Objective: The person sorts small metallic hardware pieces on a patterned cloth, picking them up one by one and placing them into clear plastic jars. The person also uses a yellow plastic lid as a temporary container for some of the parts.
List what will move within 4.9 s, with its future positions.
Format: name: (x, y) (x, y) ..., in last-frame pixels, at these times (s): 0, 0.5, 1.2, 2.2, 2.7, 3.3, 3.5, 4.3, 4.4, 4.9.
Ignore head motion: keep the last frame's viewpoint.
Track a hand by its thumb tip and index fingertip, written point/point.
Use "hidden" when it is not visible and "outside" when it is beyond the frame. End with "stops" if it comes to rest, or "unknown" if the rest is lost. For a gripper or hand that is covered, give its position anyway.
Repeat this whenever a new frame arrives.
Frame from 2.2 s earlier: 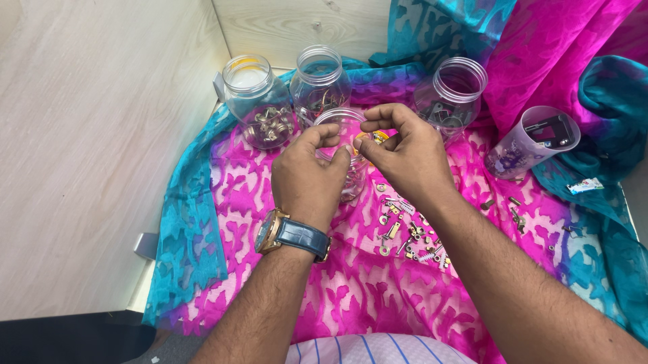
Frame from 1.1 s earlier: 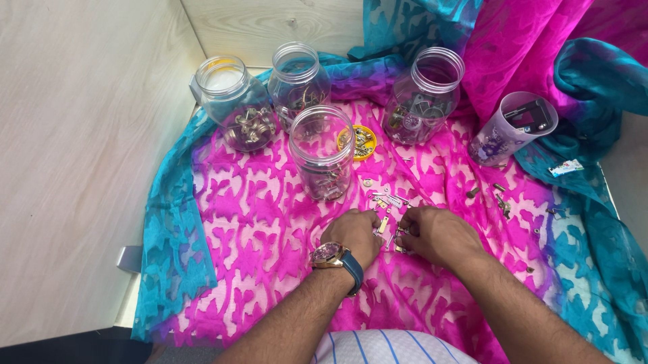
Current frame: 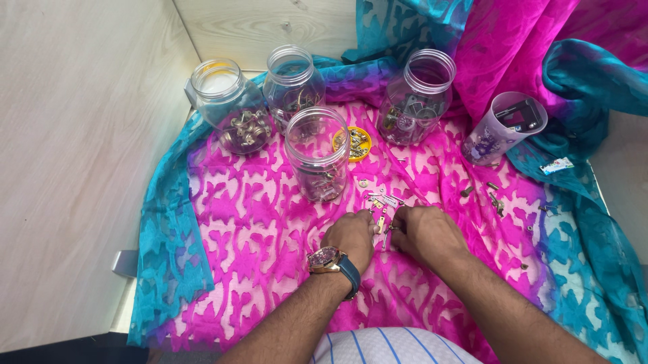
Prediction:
small metal fastener: hidden hidden (388, 205) (400, 176) (341, 119) (332, 125) (332, 125) hidden hidden hidden
left hand: (374, 228)/(367, 228) (371, 228)/(370, 224) (379, 219)/(375, 214) (380, 187)/(376, 179) (309, 142)/(300, 124) (310, 143)/(295, 126) (310, 143)/(294, 127) (391, 187)/(385, 180) (392, 210)/(388, 201) (388, 233)/(385, 217)
right hand: (394, 237)/(402, 227) (394, 235)/(405, 227) (396, 209)/(394, 203) (393, 181)/(391, 175) (334, 126)/(334, 113) (324, 132)/(327, 117) (323, 132)/(326, 117) (393, 166)/(390, 148) (409, 192)/(405, 179) (418, 236)/(420, 219)

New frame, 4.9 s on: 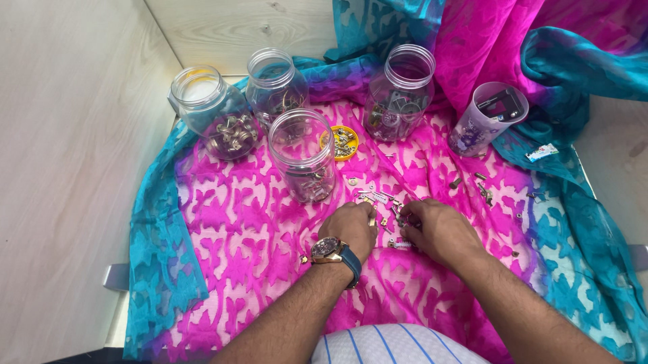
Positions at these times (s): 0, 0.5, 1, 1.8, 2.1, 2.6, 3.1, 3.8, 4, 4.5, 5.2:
small silver screw: hidden hidden hidden (358, 146) (325, 129) (299, 136) (298, 137) hidden hidden hidden hidden
left hand: (375, 230)/(371, 214) (372, 228)/(367, 215) (369, 219)/(367, 216) (338, 156)/(344, 138) (306, 146)/(297, 131) (288, 144)/(274, 133) (286, 145)/(275, 133) (302, 144)/(289, 135) (338, 150)/(328, 140) (385, 206)/(373, 170) (397, 228)/(378, 188)
right hand: (404, 231)/(405, 214) (391, 220)/(398, 209) (390, 213)/(397, 208) (367, 150)/(370, 142) (335, 133)/(336, 126) (304, 139)/(308, 130) (303, 140)/(308, 131) (313, 132)/(316, 125) (349, 135)/(353, 130) (383, 210)/(388, 174) (374, 170)/(379, 144)

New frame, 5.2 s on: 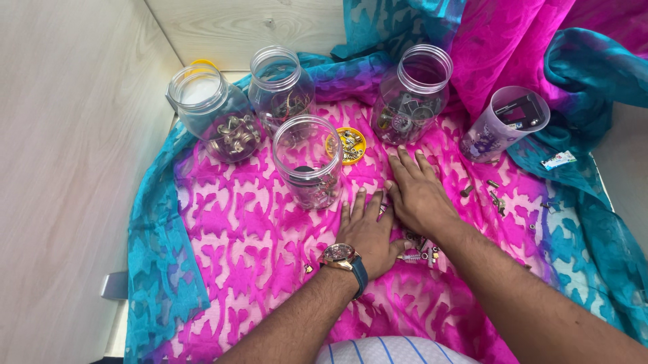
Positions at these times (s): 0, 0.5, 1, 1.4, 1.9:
left hand: (410, 245)/(391, 201) (373, 223)/(387, 205) (371, 217)/(376, 212) (369, 214)/(368, 208) (387, 243)/(381, 212)
right hand: (387, 182)/(392, 153) (415, 188)/(409, 177) (423, 188)/(423, 180) (397, 220)/(399, 214) (393, 238)/(394, 211)

